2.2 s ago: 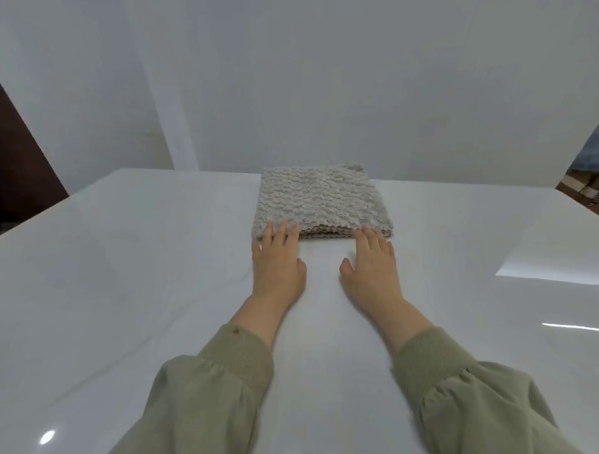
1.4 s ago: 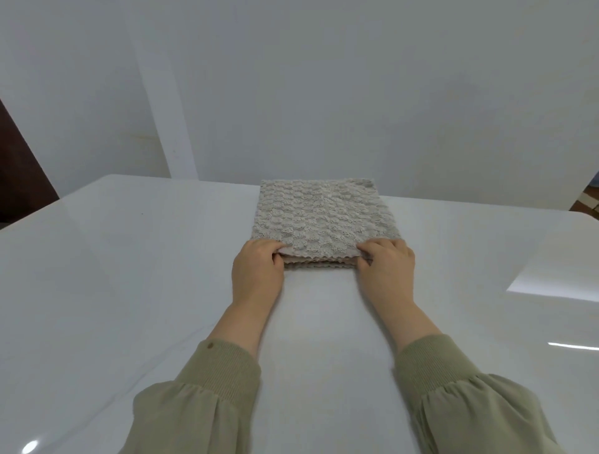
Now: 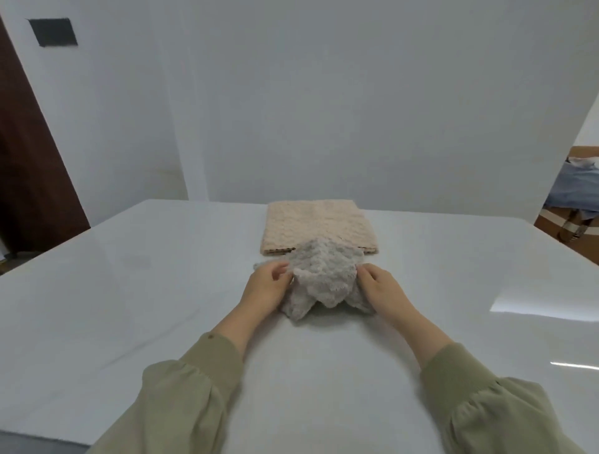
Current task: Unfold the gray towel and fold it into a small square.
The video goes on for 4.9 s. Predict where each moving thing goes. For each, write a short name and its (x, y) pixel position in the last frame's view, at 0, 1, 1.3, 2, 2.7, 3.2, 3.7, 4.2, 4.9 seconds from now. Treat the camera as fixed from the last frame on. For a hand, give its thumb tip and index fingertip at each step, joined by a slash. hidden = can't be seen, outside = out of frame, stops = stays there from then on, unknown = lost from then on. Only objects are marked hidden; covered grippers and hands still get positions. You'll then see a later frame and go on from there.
gray textured towel: (324, 274) (335, 327) (338, 320) (338, 323) (338, 324) (336, 323) (337, 328) (336, 332) (338, 324)
left hand: (292, 270)/(293, 265) (299, 286)/(298, 283) (304, 277)/(303, 265) (317, 301)/(312, 273) (328, 319)/(324, 295) (293, 273)/(294, 265) (274, 266)/(282, 265) (271, 261)/(270, 259) (271, 256)/(271, 256)
right hand: (355, 264)/(353, 282) (377, 284)/(375, 289) (384, 268)/(386, 261) (378, 276)/(379, 271) (360, 316)/(363, 293) (365, 290)/(371, 287) (367, 261)/(368, 266) (384, 266)/(380, 251) (389, 253)/(391, 262)

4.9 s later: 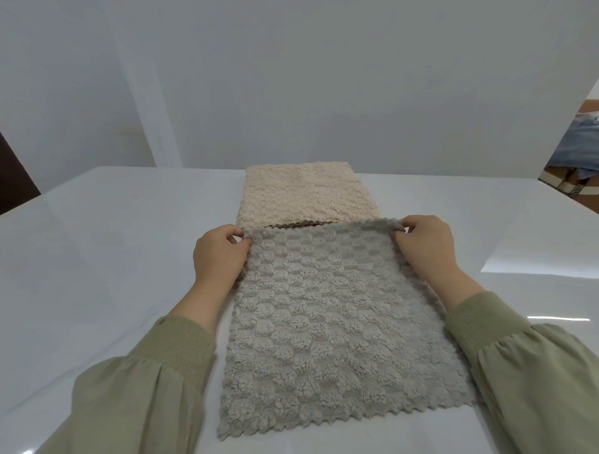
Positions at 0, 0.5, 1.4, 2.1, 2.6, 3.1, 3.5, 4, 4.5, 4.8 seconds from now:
gray textured towel: (335, 320) (328, 278) (331, 277) (321, 280) (326, 284) (334, 282) (338, 284) stops
left hand: (248, 236)/(249, 236) (237, 222)/(249, 221) (261, 276)/(267, 260) (275, 282)/(278, 283) (267, 308)/(280, 309) (316, 315)/(310, 314) (312, 317)/(309, 312) (319, 287)/(316, 261) (316, 267)/(310, 244) (298, 269)/(276, 245)
right hand: (397, 228)/(400, 239) (405, 221)/(390, 216) (419, 274)/(405, 270) (353, 283)/(350, 286) (361, 304)/(351, 308) (401, 304)/(385, 296) (421, 301)/(401, 303) (378, 288)/(378, 264) (351, 263)/(355, 244) (391, 262)/(405, 247)

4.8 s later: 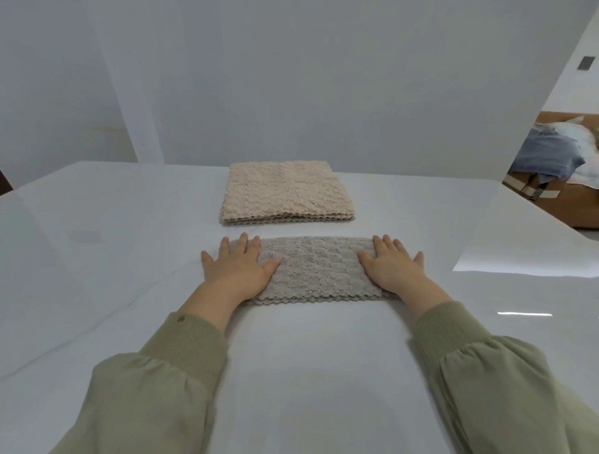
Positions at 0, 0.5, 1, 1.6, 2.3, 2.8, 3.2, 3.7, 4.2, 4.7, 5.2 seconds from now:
gray textured towel: (315, 269) (322, 268) (322, 268) (318, 270) (323, 269) (316, 266) (293, 240) (288, 232) (318, 284) (316, 305) (318, 309)
left hand: (278, 255)/(257, 234) (312, 272)/(308, 242) (311, 271)/(308, 242) (308, 270)/(304, 243) (325, 283)/(320, 241) (313, 246)/(315, 240) (267, 214)/(258, 227) (260, 201)/(259, 210) (266, 209)/(267, 207) (292, 254)/(290, 236) (279, 236)/(276, 219)
right hand: (362, 249)/(375, 237) (390, 244)/(375, 236) (387, 236)/(377, 236) (351, 243)/(353, 238) (369, 238)/(372, 231) (325, 229)/(317, 218) (349, 196)/(311, 215) (321, 227)/(308, 227) (332, 218)/(322, 208) (324, 249)/(326, 236) (332, 234)/(338, 238)

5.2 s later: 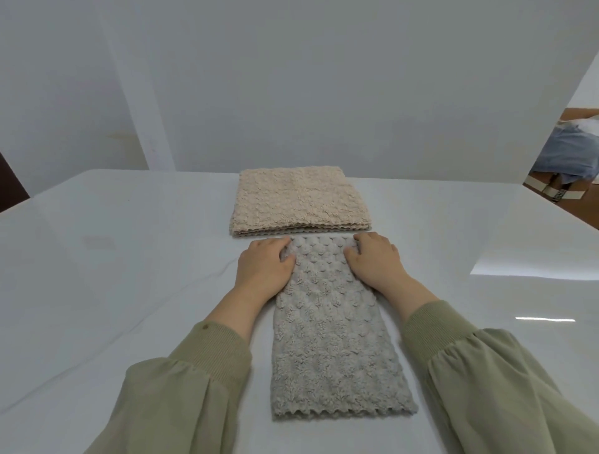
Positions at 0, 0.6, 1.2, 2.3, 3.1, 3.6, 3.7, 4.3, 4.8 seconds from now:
gray textured towel: (333, 328) (333, 330) (329, 319) (216, 312) (187, 288) (185, 291) (185, 293) (184, 293) (195, 290)
left hand: (292, 249)/(288, 231) (297, 253)/(278, 220) (288, 256)/(275, 219) (141, 254)/(149, 257) (126, 260)/(130, 273) (136, 290)/(148, 266) (139, 294)/(149, 267) (135, 305)/(152, 275) (187, 291)/(187, 265)
right hand: (348, 247)/(354, 250) (344, 252)/(348, 223) (337, 245)/(345, 227) (213, 237)/(220, 242) (225, 246)/(213, 254) (225, 271)/(213, 270) (228, 279)/(215, 278) (221, 279)/(212, 282) (218, 289)/(213, 286)

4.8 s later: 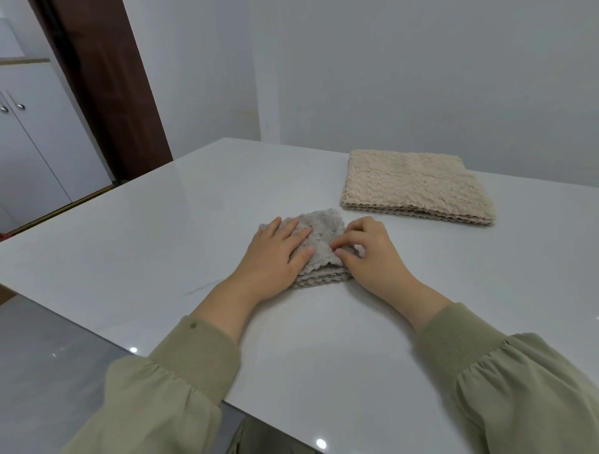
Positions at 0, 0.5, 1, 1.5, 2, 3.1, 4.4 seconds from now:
gray textured towel: (314, 245) (314, 246) (315, 249) (303, 256) (311, 253) (323, 250) (250, 200)
left hand: (310, 244)/(309, 223) (309, 252)/(310, 225) (307, 258)/(311, 227) (292, 226)/(297, 211) (286, 228)/(280, 206) (320, 260)/(315, 225) (211, 204)/(209, 193)
right hand: (335, 248)/(331, 245) (337, 263)/(335, 262) (352, 260)/(347, 267) (320, 231)/(319, 216) (340, 217)/(344, 218) (323, 223)/(326, 222) (259, 193)/(262, 198)

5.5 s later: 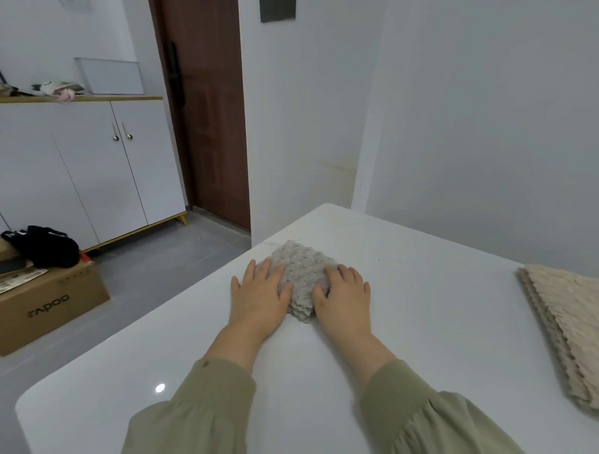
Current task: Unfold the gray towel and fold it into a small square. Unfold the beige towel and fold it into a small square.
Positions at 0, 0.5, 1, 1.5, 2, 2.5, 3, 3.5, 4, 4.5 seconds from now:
beige textured towel: (571, 323) (571, 323) (571, 323) (571, 323) outside outside outside outside outside outside
left hand: (288, 278)/(282, 256) (395, 337)/(388, 302) outside/(595, 392) outside outside outside outside outside unknown
right hand: (319, 281)/(326, 266) (428, 349)/(429, 321) outside outside outside outside outside outside unknown

